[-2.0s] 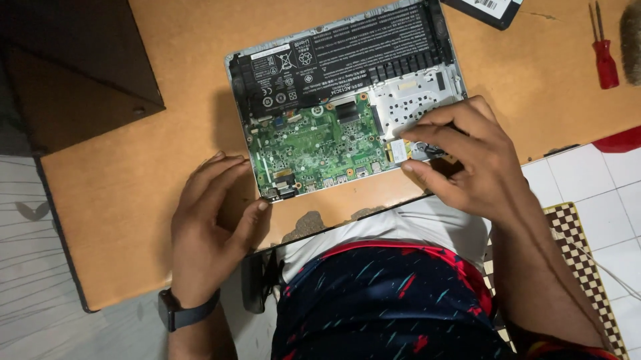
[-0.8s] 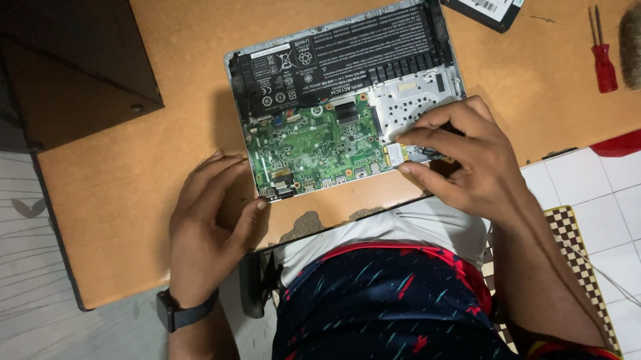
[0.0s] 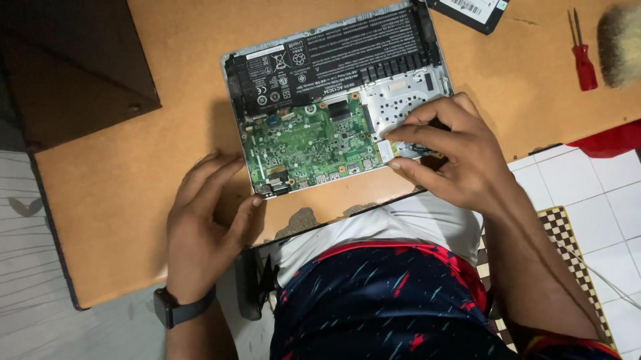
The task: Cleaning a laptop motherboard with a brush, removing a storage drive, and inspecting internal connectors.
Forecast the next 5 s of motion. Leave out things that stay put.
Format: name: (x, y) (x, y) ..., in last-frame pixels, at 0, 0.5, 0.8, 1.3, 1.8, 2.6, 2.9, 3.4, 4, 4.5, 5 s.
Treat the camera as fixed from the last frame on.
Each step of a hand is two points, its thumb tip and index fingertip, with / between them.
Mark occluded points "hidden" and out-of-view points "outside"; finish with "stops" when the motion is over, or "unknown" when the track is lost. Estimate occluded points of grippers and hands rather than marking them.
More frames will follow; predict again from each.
left hand: (252, 196)/(243, 163) (254, 195)/(242, 163) (255, 195)/(243, 165) (253, 194)/(241, 163) (258, 198)/(243, 163) (258, 200)/(242, 162) (258, 198)/(241, 160) (394, 201)/(392, 163) (390, 191)/(395, 161) stops
right hand: (392, 164)/(387, 137) (393, 166)/(389, 131) (399, 163)/(392, 135) (396, 164)/(392, 137) (395, 165)/(389, 137) (387, 168)/(387, 142) (391, 168)/(388, 136) (451, 151)/(449, 136) (425, 160)/(412, 151) (422, 156)/(410, 141) (438, 158)/(426, 150)

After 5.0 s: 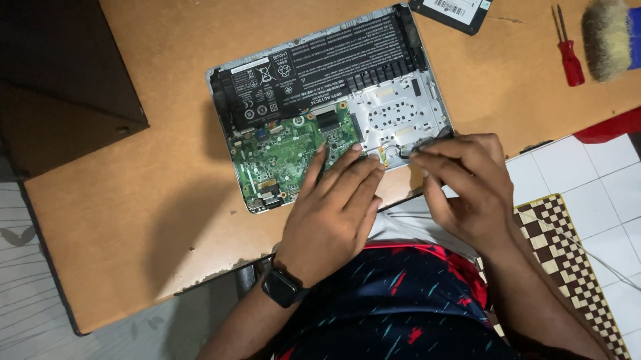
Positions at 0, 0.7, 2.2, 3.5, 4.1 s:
left hand: (379, 198)/(383, 171) (392, 186)/(399, 154) (395, 171)/(398, 148) (376, 175)/(387, 160) (372, 184)/(387, 164)
right hand: (426, 164)/(413, 157) (415, 167)/(408, 162) (416, 171)/(407, 162) (408, 172)/(395, 152) (411, 174)/(400, 153)

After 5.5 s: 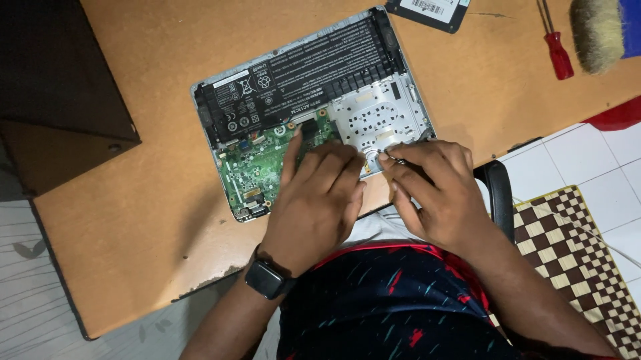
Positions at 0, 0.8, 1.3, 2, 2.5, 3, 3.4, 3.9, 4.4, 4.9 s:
left hand: (362, 183)/(363, 160) (356, 179)/(363, 162) (353, 183)/(364, 159) (348, 189)/(363, 160) (347, 188)/(362, 162) (354, 188)/(360, 164) (350, 182)/(357, 163) (352, 182)/(357, 167) (355, 188)/(358, 167) (349, 184)/(360, 166)
right hand: (394, 176)/(381, 163) (396, 175)/(382, 161) (395, 178)/(382, 160) (401, 200)/(402, 160) (374, 196)/(366, 175) (381, 204)/(369, 174) (421, 184)/(406, 168) (444, 161)/(435, 149) (473, 155)/(467, 150) (471, 152)/(463, 148)

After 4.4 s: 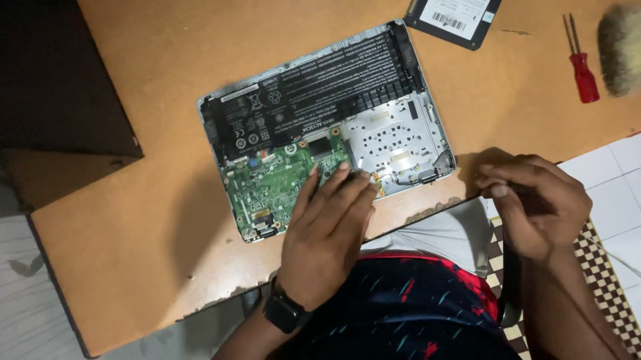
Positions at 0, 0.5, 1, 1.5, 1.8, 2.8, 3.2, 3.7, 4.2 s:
left hand: (372, 213)/(375, 191) (366, 209)/(377, 190) (368, 210)/(376, 192) (362, 210)/(377, 193) (366, 208)/(377, 193) (367, 211)/(372, 201) stops
right hand: (494, 179)/(488, 173) (491, 175)/(483, 171) (492, 174)/(483, 170) (487, 173)/(479, 166) (488, 173)/(479, 166) (399, 220)/(386, 197) (396, 222)/(389, 191) (392, 222)/(386, 191) (398, 217)/(390, 190)

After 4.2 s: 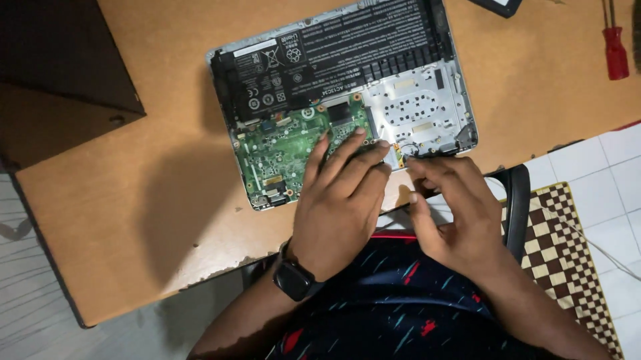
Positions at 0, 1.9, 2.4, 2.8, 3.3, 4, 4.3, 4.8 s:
left hand: (387, 178)/(388, 173) (383, 185)/(388, 170) (380, 200)/(394, 188) (379, 211)/(354, 223) (312, 236)/(317, 217) (261, 210)/(253, 179) (266, 210)/(248, 173) (403, 261)/(408, 242)
right hand: (417, 190)/(410, 163) outside (428, 288)/(427, 276) (511, 182)/(493, 172) (531, 143)/(547, 106) outside outside (411, 263)/(418, 237)

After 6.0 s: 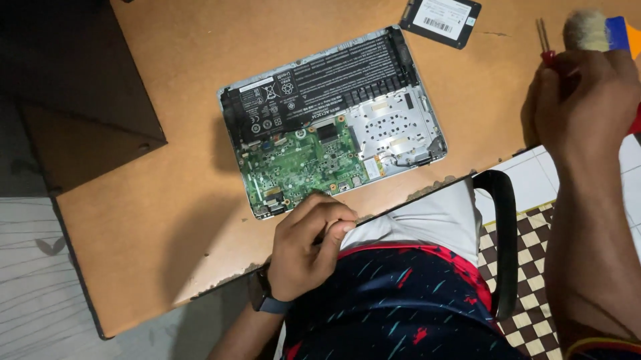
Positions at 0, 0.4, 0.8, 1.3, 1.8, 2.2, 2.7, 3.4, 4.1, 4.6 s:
red-handled screwdriver: (548, 56) (444, 220) (432, 231) (435, 238) (437, 228) (431, 222) (440, 156) (412, 156) (395, 160) (395, 157)
left hand: (344, 224)/(355, 218) (364, 227)/(377, 223) (368, 221)/(376, 218) (367, 221)/(376, 220) (367, 219)/(378, 217) (367, 216)/(376, 218) (366, 187)/(388, 170) (361, 190)/(376, 169) (365, 187)/(372, 173) (381, 173)/(371, 172)
right hand: (556, 72)/(558, 61) (459, 232)/(445, 213) (429, 238)/(432, 226) (428, 240)/(425, 230) (429, 236)/(437, 217) (422, 232)/(434, 212) (429, 167)/(428, 154) (401, 164)/(402, 155) (383, 173)/(388, 162) (372, 170)/(406, 172)

